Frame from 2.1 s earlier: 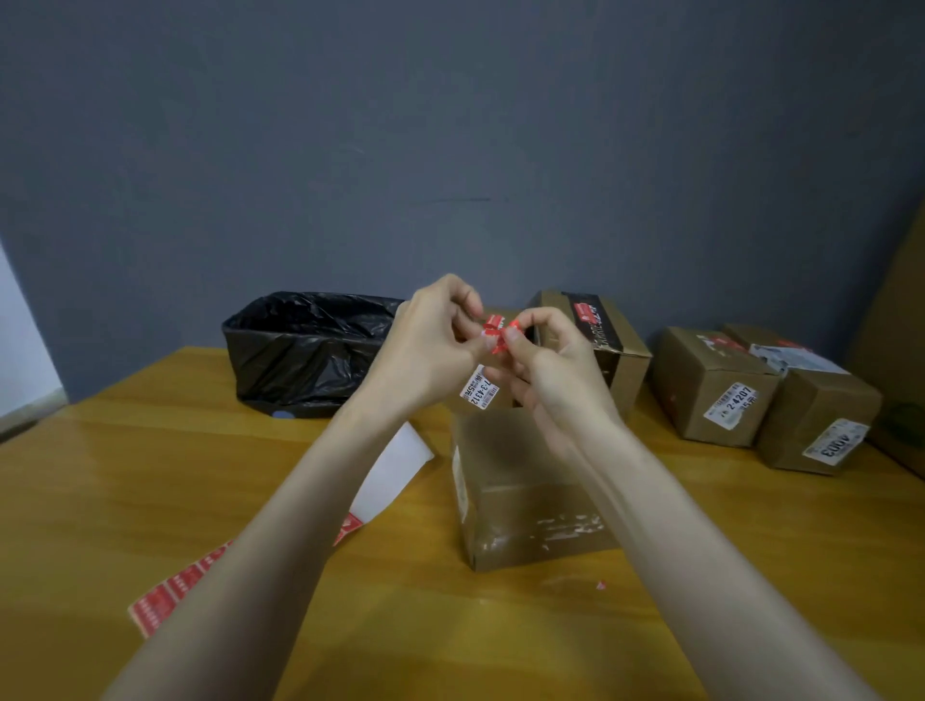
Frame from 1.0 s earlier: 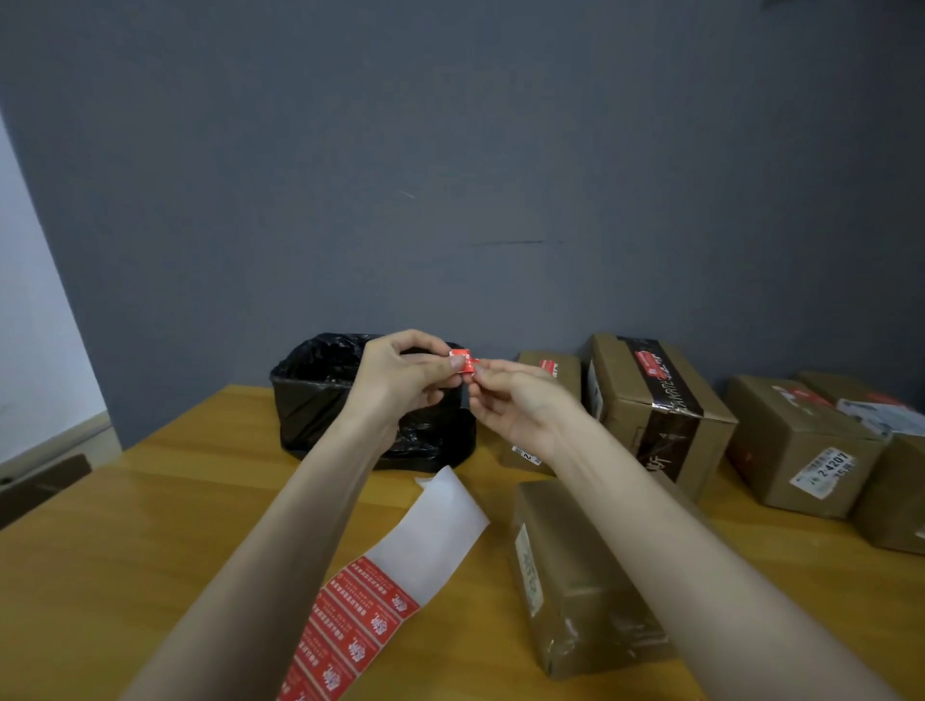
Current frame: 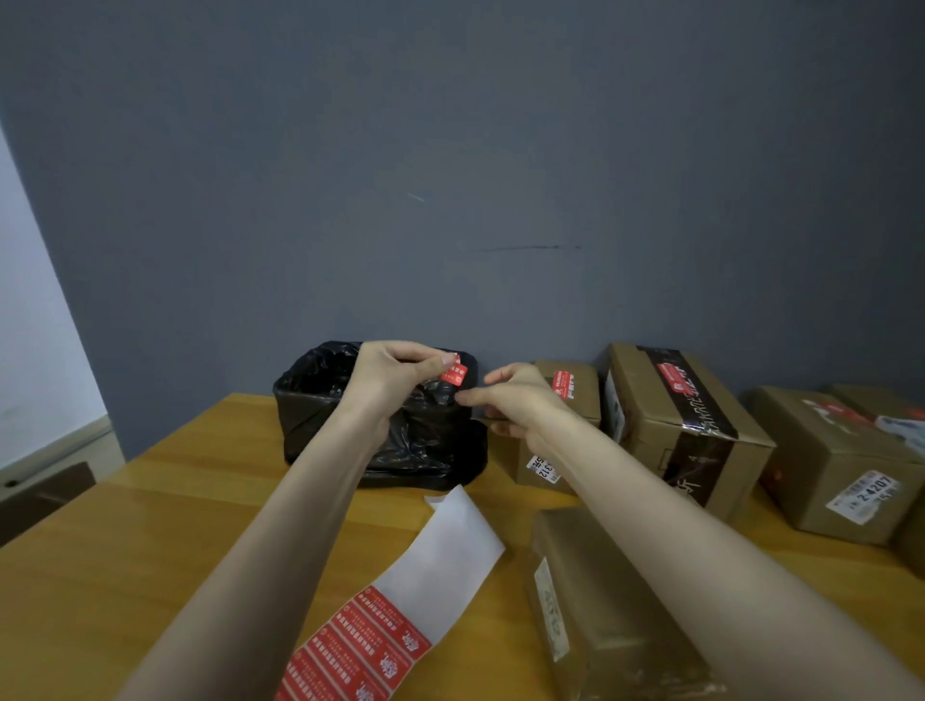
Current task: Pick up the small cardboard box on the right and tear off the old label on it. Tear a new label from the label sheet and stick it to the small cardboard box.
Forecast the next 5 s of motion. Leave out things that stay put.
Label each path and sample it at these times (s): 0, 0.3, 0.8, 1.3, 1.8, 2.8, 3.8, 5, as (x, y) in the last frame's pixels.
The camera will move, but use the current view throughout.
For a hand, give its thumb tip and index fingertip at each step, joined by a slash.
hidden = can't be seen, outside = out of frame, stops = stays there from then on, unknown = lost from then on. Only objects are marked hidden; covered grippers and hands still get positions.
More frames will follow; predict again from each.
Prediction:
crumpled red label: (454, 373) (405, 360) hidden hidden hidden hidden hidden hidden
sheet of red labels with white backing: (393, 619) (393, 619) (393, 619) (393, 619) (393, 619) (364, 632) (361, 666) (384, 688)
left hand: (451, 357)/(453, 356) (409, 344)/(407, 348) (386, 382)/(401, 384) (384, 388)/(397, 393) (369, 399)/(382, 410) (410, 629)/(368, 581) (398, 590)/(401, 598) (371, 590)/(376, 592)
right hand: (452, 397)/(477, 377) (449, 381)/(464, 365) (451, 393)/(461, 380) (449, 393)/(444, 391) (451, 402)/(442, 401) (421, 635)/(410, 582) (413, 646)/(397, 584) (513, 574)/(515, 612)

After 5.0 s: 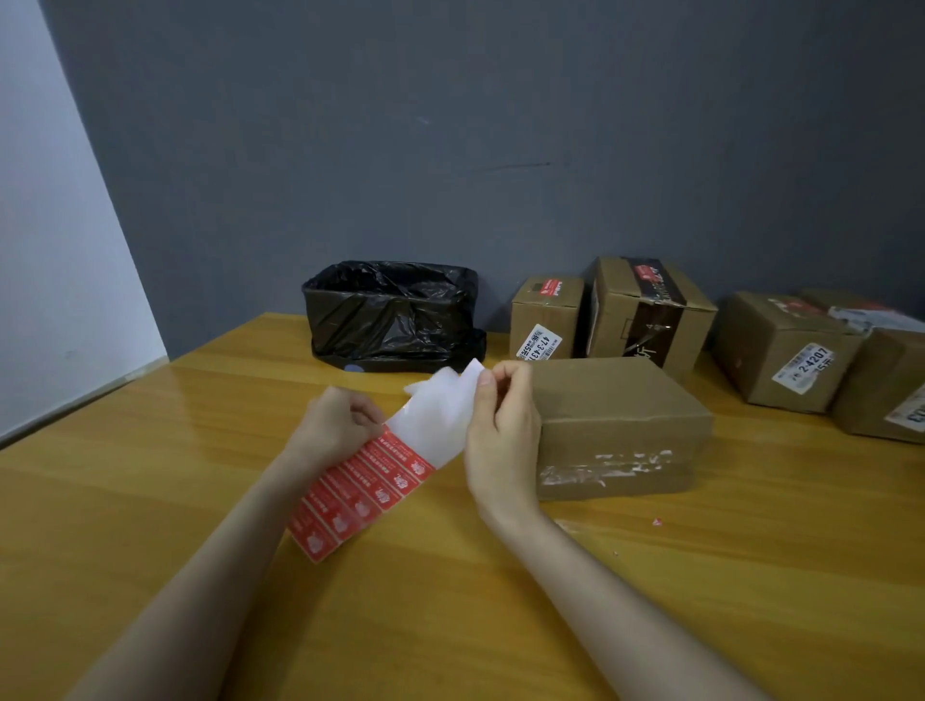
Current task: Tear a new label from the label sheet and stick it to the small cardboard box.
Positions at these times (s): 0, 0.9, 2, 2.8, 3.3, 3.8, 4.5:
sheet of red labels with white backing: (390, 458) (421, 427) stops
new red seal label: hidden (654, 260) (629, 294) (641, 320) (672, 245) (683, 230) (655, 283)
left hand: (382, 420)/(386, 422) (636, 229)/(640, 257) (588, 296)/(591, 299) (628, 375)/(586, 333) (611, 406)/(620, 345) (581, 338)/(586, 354) (648, 284)/(645, 285)
right hand: (483, 368)/(482, 386) (644, 241)/(646, 257) (668, 287)/(669, 290) (668, 300)/(671, 301) (672, 298)/(687, 247) (652, 367)/(671, 243) (672, 288)/(645, 294)

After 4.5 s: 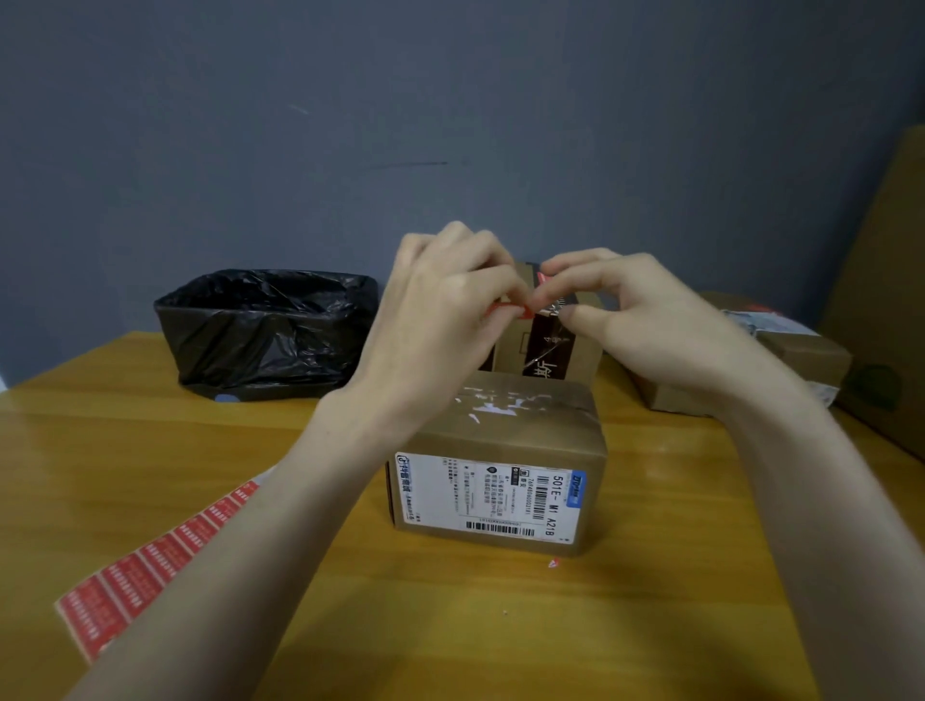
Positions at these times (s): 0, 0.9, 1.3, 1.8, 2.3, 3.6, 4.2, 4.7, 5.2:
new red seal label: (532, 299) (498, 330) (511, 302) (528, 287) (523, 300) (500, 385) stops
left hand: (525, 301)/(523, 302) (517, 287)/(508, 291) (487, 270)/(477, 262) (460, 264)/(474, 273) (477, 290)/(473, 284) (466, 367)/(458, 383) (467, 373)/(456, 384) stops
right hand: (551, 304)/(518, 313) (577, 306)/(546, 295) (521, 344)/(528, 332) (555, 297)/(551, 283) (553, 303)/(544, 286) (529, 376)/(541, 341) (523, 385)/(539, 354) stops

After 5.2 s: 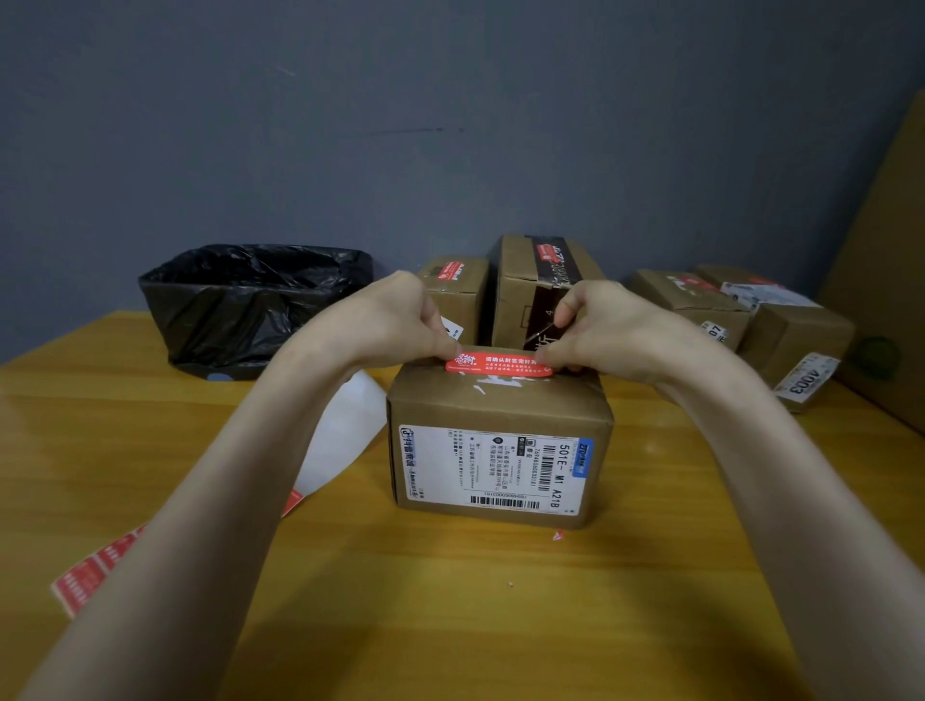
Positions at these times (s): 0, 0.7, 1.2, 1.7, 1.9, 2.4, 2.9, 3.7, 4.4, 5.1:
new red seal label: (500, 364) (499, 365) (497, 368) (495, 367) (495, 367) (495, 367) (495, 367) (495, 367) (495, 367) (535, 363)
small cardboard box with blue-marked shipping label: (499, 437) (499, 437) (499, 437) (499, 437) (499, 437) (499, 437) (499, 437) (499, 437) (498, 432) (541, 432)
left hand: (466, 348)/(450, 358) (467, 347)/(453, 355) (463, 349)/(453, 354) (479, 317)/(443, 345) (500, 345)/(448, 356) (479, 324)/(448, 340) (488, 356)/(451, 348) (467, 363)/(443, 341) (452, 439)/(490, 334) (493, 446)/(513, 333)
right hand: (523, 356)/(547, 327) (522, 351)/(541, 315) (523, 356)/(547, 337) (502, 334)/(541, 343) (488, 344)/(530, 338) (508, 334)/(542, 339) (508, 366)/(534, 342) (515, 367)/(544, 341) (554, 349)/(553, 348) (590, 380)/(548, 355)

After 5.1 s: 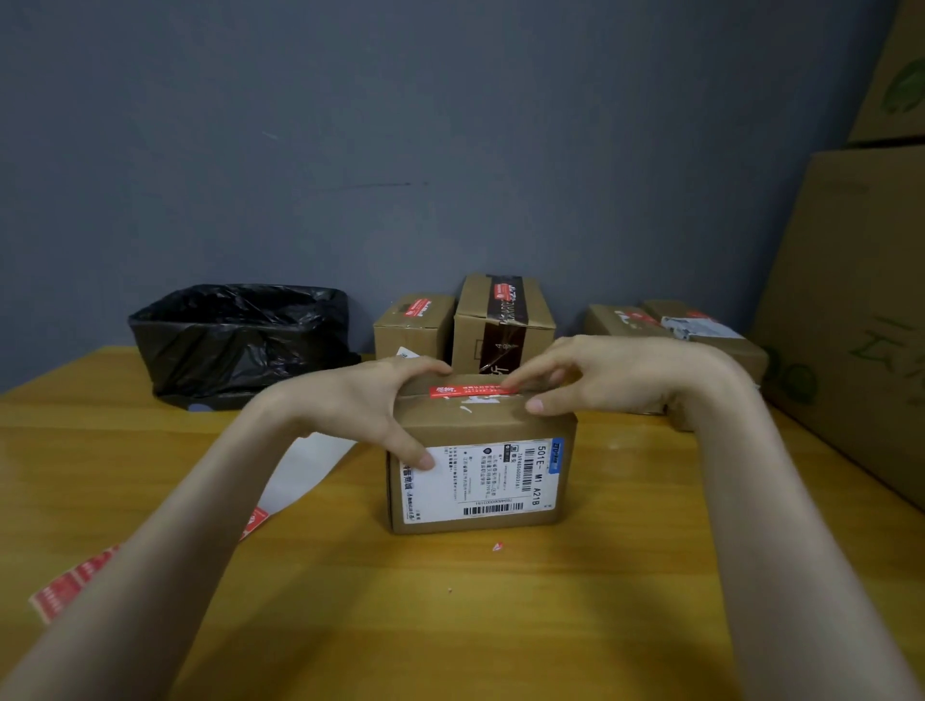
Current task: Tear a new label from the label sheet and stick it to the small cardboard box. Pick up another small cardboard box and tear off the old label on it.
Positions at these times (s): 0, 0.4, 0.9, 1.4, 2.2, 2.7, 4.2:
new red seal label: (476, 390) (484, 296) (578, 221) (629, 227) (573, 304) (565, 317) (567, 307)
small cardboard box with blue-marked shipping label: (478, 451) (518, 363) (599, 260) (623, 267) (576, 351) (569, 357) (577, 335)
left hand: (435, 464)/(459, 365) (484, 365)/(460, 299) (624, 292)/(537, 219) (649, 330)/(599, 228) (522, 333)/(524, 301) (502, 333)/(508, 296) (528, 323)/(521, 270)
right hand: (516, 405)/(485, 383) (581, 274)/(588, 283) (624, 217)/(647, 251) (645, 264)/(618, 277) (610, 306)/(604, 347) (590, 345)/(627, 356) (595, 346)/(594, 315)

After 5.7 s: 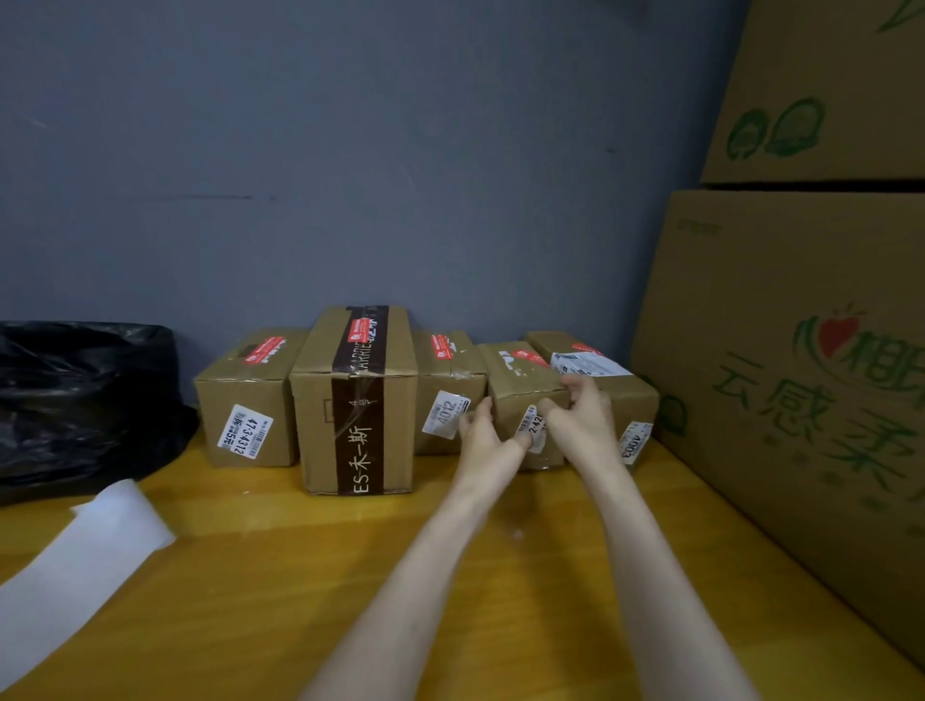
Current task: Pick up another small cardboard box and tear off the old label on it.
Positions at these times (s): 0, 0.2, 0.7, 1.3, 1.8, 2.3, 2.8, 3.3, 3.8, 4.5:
small cardboard box with 4207 sticker: (526, 400) (526, 404) (537, 400) (369, 377) (286, 509) (263, 556) (266, 555) (257, 562) (246, 574) (242, 569)
old red seal label: (530, 357) (536, 362) (552, 336) (441, 373) (299, 420) (285, 504) (288, 506) (280, 511) (227, 532) (239, 495)
left hand: (530, 433)/(497, 393) (540, 427)/(502, 387) (523, 394)/(505, 368) (421, 338)/(332, 264) (182, 529)/(213, 406) (218, 468)/(259, 452) (239, 495)/(280, 459) (205, 552)/(272, 474) (196, 560)/(267, 483) (186, 530)/(256, 466)
right hand: (541, 399)/(560, 371) (544, 393)/(559, 387) (572, 331)/(578, 319) (420, 303)/(389, 287) (318, 478)/(346, 372) (315, 550)/(325, 427) (318, 543)/(326, 431) (257, 460)/(233, 455) (203, 527)/(195, 523) (188, 473)/(209, 436)

